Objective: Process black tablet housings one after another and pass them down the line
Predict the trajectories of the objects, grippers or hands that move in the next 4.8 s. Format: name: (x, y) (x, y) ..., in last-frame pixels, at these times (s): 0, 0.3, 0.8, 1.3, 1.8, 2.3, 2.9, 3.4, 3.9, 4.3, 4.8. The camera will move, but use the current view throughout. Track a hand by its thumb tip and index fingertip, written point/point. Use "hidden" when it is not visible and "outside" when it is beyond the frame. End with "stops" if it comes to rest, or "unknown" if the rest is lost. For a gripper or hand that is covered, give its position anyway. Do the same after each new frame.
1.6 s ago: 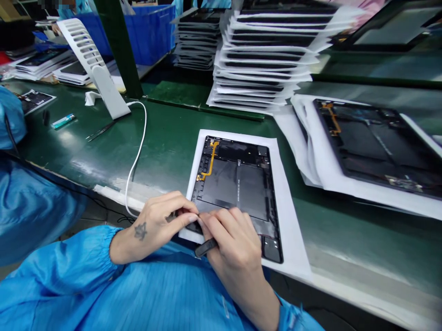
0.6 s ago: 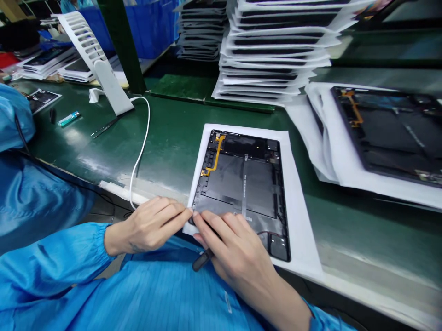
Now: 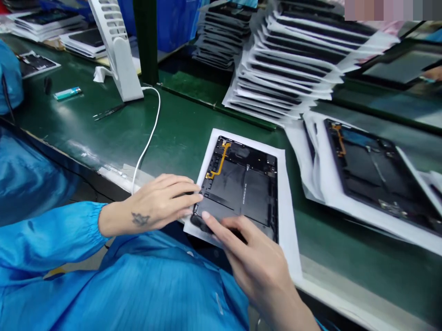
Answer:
black plastic pry stick: hidden hidden hidden hidden hidden hidden (327, 300) (232, 302) (258, 252) (243, 244) (279, 269)
left hand: (190, 211)/(201, 200) (193, 218)/(207, 203) (195, 217)/(207, 202) (195, 217)/(206, 201) (194, 217)/(206, 203) (193, 217)/(205, 204) (175, 213)/(192, 211) (181, 214)/(198, 214) (194, 225)/(208, 216) (195, 227)/(205, 216) (188, 222)/(202, 216)
right hand: (223, 233)/(203, 213) (221, 224)/(200, 209) (216, 225)/(200, 215) (218, 224)/(200, 215) (203, 226)/(200, 224) (203, 226)/(198, 227) (309, 287)/(244, 238) (214, 248)/(208, 233) (226, 232)/(214, 227) (214, 222)/(204, 224) (239, 239)/(227, 238)

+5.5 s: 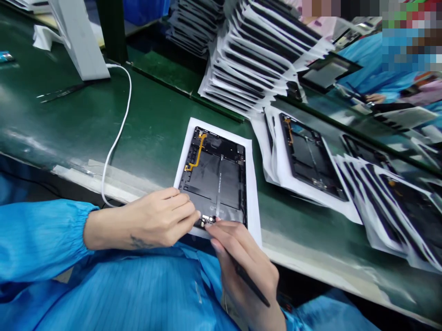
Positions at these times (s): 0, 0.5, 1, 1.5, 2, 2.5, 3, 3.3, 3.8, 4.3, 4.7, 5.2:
black tablet housing on white sheet: (215, 177) (215, 177) (218, 172) outside outside outside stops
black tablet housing on white sheet: (310, 155) (310, 155) (310, 155) (310, 155) (310, 155) (310, 155) (314, 158) (318, 160) (212, 176) stops
black plastic pry stick: (243, 273) (192, 253) (190, 236) (215, 232) (231, 241) (313, 187) (307, 196) (349, 224) (373, 319) (239, 260) (266, 248) (198, 230)
left hand: (189, 220)/(197, 216) (162, 182)/(182, 184) (220, 150)/(209, 161) outside outside (221, 153)/(241, 156) (227, 165)/(239, 169) (332, 144)/(306, 160) (202, 169)/(195, 153) (181, 187)/(182, 194) (197, 195)/(186, 202) (182, 194)/(186, 192)
right hand: (214, 241)/(200, 231) (199, 232)/(186, 223) (210, 216)/(194, 216) (220, 211)/(211, 204) (231, 218)/(224, 215) (329, 190)/(302, 182) (327, 191)/(313, 194) (351, 196)/(322, 197) (336, 292)/(294, 271) (209, 229)/(201, 222) (239, 227)/(228, 214) (190, 205)/(183, 213)

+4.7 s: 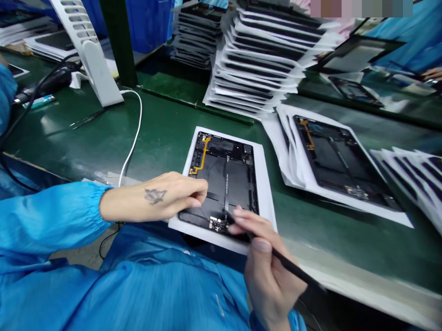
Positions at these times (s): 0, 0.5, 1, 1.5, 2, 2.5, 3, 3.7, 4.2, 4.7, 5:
black plastic pry stick: (280, 257) (207, 237) (204, 237) (194, 251) (203, 246) hidden hidden hidden (276, 261) (216, 285) (229, 287)
left hand: (203, 201)/(192, 208) (189, 201)/(193, 199) (188, 204)/(189, 207) (175, 207)/(179, 208) (171, 222)/(182, 208) (177, 209)/(191, 191) (179, 212)/(196, 194) (180, 211)/(194, 194) (167, 204)/(183, 195) (170, 213)/(185, 208) (169, 213)/(185, 209)
right hand: (250, 235)/(236, 221) (198, 212)/(192, 220) (200, 213)/(190, 210) (199, 222)/(184, 212) (184, 238)/(187, 207) (202, 218)/(189, 212) (199, 217)/(183, 209) (187, 220)/(187, 219) (242, 229)/(240, 202) (196, 241)/(189, 229) (213, 241)/(205, 227)

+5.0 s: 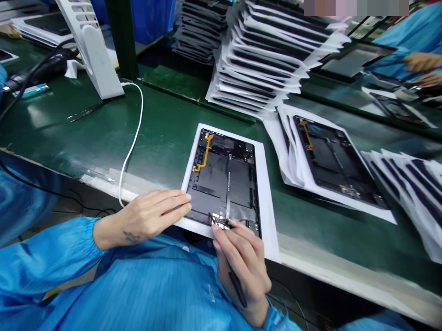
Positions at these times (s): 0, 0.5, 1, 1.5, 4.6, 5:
black tablet housing on white sheet: (224, 180) (224, 180) (224, 180) (224, 180) hidden (182, 71)
black tablet housing on white sheet: (336, 160) (336, 160) (336, 160) (336, 160) (336, 160) (348, 158)
black plastic pry stick: (235, 283) (234, 225) (231, 232) (265, 251) (361, 199) (334, 198)
left hand: (173, 211)/(189, 207) (185, 219)/(200, 208) (177, 218)/(188, 213) (193, 215)/(198, 213) unknown
right hand: (217, 238)/(212, 225) (209, 210)/(199, 213) (204, 214)/(192, 216) (234, 226)/(222, 225) (364, 194)/(337, 186) (338, 195)/(327, 192)

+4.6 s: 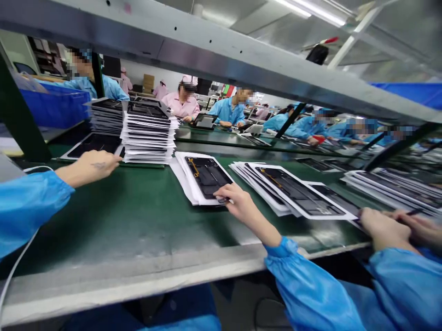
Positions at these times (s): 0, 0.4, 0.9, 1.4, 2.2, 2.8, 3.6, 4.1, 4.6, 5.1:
black tablet housing on white sheet: (210, 177) (213, 177) (212, 171) (160, 222) (152, 227) stops
black plastic pry stick: (224, 200) (216, 205) (221, 193) (248, 298) outside (132, 312) (126, 311) (111, 329) (134, 283) hidden
right hand: (223, 197)/(212, 197) (217, 202)/(211, 203) (223, 191)/(212, 194) (225, 295)/(200, 273) (130, 301)/(106, 290) (133, 277)/(119, 279) (122, 277)/(113, 269) (121, 284)/(111, 276) (116, 304)/(125, 255) (137, 277)/(109, 271)

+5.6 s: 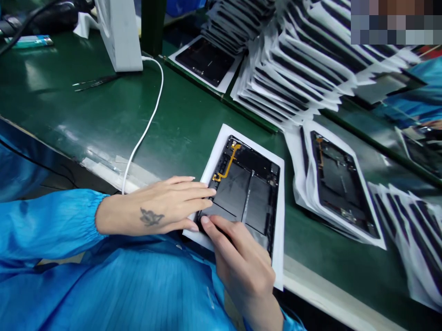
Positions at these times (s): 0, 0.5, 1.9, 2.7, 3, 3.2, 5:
black tablet housing on white sheet: (244, 196) (244, 196) (244, 196) (244, 196) (244, 196) (244, 196) (242, 181)
black plastic pry stick: hidden hidden (243, 326) (259, 258) (253, 260) (264, 270) (208, 258)
left hand: (200, 227)/(218, 206) (199, 227)/(213, 208) (187, 220)/(203, 217) (201, 237)/(214, 224) (198, 234)/(206, 223) (191, 229)/(204, 222) (238, 164)/(226, 163)
right hand: (217, 232)/(200, 220) (210, 237)/(200, 233) (219, 258)/(226, 252) (227, 230)/(214, 229) (221, 233)/(211, 236) (234, 241)/(224, 241) (229, 239)/(211, 221)

